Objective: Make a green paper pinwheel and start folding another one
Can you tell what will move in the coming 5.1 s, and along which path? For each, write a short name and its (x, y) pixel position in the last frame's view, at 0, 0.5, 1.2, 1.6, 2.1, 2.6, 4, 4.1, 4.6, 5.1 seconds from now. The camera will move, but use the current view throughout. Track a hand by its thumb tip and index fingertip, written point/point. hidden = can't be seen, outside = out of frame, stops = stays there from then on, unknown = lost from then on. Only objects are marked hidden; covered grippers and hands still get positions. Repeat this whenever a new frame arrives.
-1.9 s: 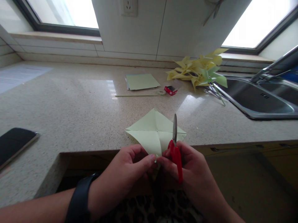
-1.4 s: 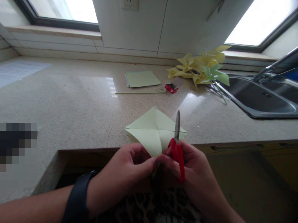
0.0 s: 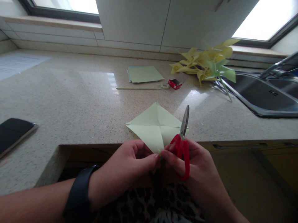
green paper square with diagonal cuts: (158, 126) (157, 127) (154, 125) (154, 125) (153, 125) (151, 125) (152, 126) (152, 126) (149, 124) (148, 123)
red-handled scissors: (181, 141) (180, 141) (186, 179) (185, 179) (183, 177) (184, 179) (184, 179) (184, 179) (173, 178) (170, 178)
left hand: (170, 158)/(163, 161) (168, 157)/(164, 161) (161, 148)/(158, 155) (160, 148)/(158, 157) (160, 147)/(158, 156) (159, 146)/(157, 156) (159, 147)/(158, 157) (159, 146)/(158, 155) (158, 141)/(155, 148) (157, 141)/(154, 149)
right hand: (160, 154)/(167, 154) (160, 155)/(168, 156) (180, 192)/(192, 196) (176, 189)/(190, 197) (175, 187)/(190, 196) (177, 190)/(193, 199) unknown

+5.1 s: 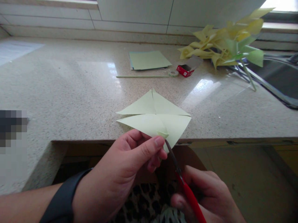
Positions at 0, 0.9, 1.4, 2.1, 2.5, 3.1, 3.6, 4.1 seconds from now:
green paper square with diagonal cuts: (156, 116) (150, 115) (148, 114) (148, 112) (160, 119) (158, 119) (157, 117) (158, 110)
red-handled scissors: (183, 183) (178, 178) (176, 177) (192, 161) (217, 145) (219, 136) (203, 135) (232, 108)
left hand: (168, 139)/(164, 149) (169, 138)/(163, 150) (168, 137)/(163, 149) (163, 131)/(162, 146) (173, 148)/(165, 158) (176, 156)/(170, 148) (179, 155)/(171, 147) (170, 139)/(166, 139)
right hand: (168, 202)/(184, 204) (161, 196)/(177, 200) (161, 193)/(178, 200) (180, 175)/(190, 186) (195, 154)/(197, 170) (182, 150)/(198, 157) (176, 146)/(189, 154) (229, 121)/(228, 119)

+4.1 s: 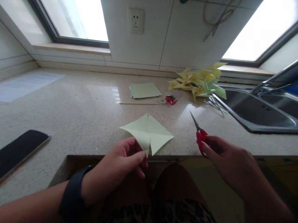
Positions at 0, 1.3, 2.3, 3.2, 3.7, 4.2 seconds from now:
green paper square with diagonal cuts: (148, 133) (147, 120) stops
red-handled scissors: (200, 132) (191, 121) (189, 112) stops
left hand: (153, 154)/(151, 155) (123, 120)/(127, 113) (150, 139)/(153, 138) (148, 139)/(154, 137) stops
right hand: (197, 142)/(200, 140) (192, 124)/(190, 124) (189, 94)/(186, 94) (174, 102)/(173, 100) (176, 103)/(172, 100) (174, 102)/(172, 104)

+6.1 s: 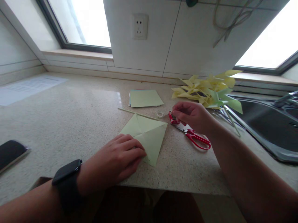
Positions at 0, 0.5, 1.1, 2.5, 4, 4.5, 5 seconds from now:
small metal pin: hidden (153, 143) (153, 144) (146, 148) (151, 147) (147, 146) (147, 146)
left hand: (140, 161)/(147, 158) (138, 160)/(146, 156) (139, 160)/(145, 158) (142, 151)/(143, 151) (140, 146)/(142, 147) (140, 148)/(144, 149) (140, 149)/(144, 148)
right hand: (172, 113)/(173, 116) (158, 143)/(156, 143) (155, 146)/(154, 146) (149, 149)/(148, 148) (154, 149)/(153, 149) (150, 150)/(150, 148) (151, 150)/(150, 150)

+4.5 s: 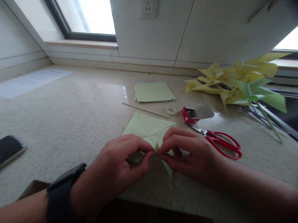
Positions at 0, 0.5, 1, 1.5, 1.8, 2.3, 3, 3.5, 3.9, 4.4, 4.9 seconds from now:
green paper square with diagonal cuts: (149, 135) (149, 135) (149, 135) (151, 133) (155, 135) (157, 139) (156, 142) (161, 146) (158, 144) (155, 141) (155, 138)
small metal pin: (157, 153) (158, 153) (158, 151) (158, 157) (158, 159) (156, 160) (156, 161) hidden hidden hidden hidden
left hand: (148, 155)/(153, 156) (148, 156)/(154, 156) (148, 157)/(154, 156) (149, 162)/(157, 163) (151, 163)/(159, 161) (151, 165)/(159, 167) (152, 170)/(158, 169) (149, 166)/(157, 166) (151, 166)/(158, 167) (154, 172)/(156, 172) (155, 170)/(154, 171)
right hand: (161, 158)/(161, 156) (162, 158)/(162, 159) (163, 155)/(161, 155) (163, 158)/(161, 154) (164, 160)/(162, 161) (181, 137)/(179, 137) (196, 147)/(189, 144) (192, 144)/(189, 145) (177, 153)/(176, 146) (175, 148)/(172, 146) (172, 151)/(165, 141)

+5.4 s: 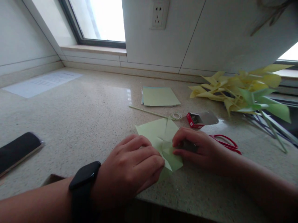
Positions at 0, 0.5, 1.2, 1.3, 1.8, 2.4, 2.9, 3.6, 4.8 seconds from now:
green paper square with diagonal cuts: (162, 141) (162, 142) (164, 139) (165, 138) (165, 138) (162, 136) (161, 136) (160, 138) (168, 136)
left hand: (163, 166)/(163, 170) (163, 165)/(167, 164) (161, 163)/(165, 165) (161, 164)/(165, 165) (161, 163)/(165, 163) (162, 165)/(167, 157) (163, 163)/(166, 166) (165, 168)/(169, 170) (164, 170)/(171, 169)
right hand: (174, 153)/(175, 149) (175, 152)/(176, 152) (175, 161)/(174, 158) (176, 161)/(175, 158) (177, 165)/(175, 164) (172, 167)/(176, 169) (172, 168)/(172, 167) (182, 136)/(181, 121) (191, 131)/(193, 119)

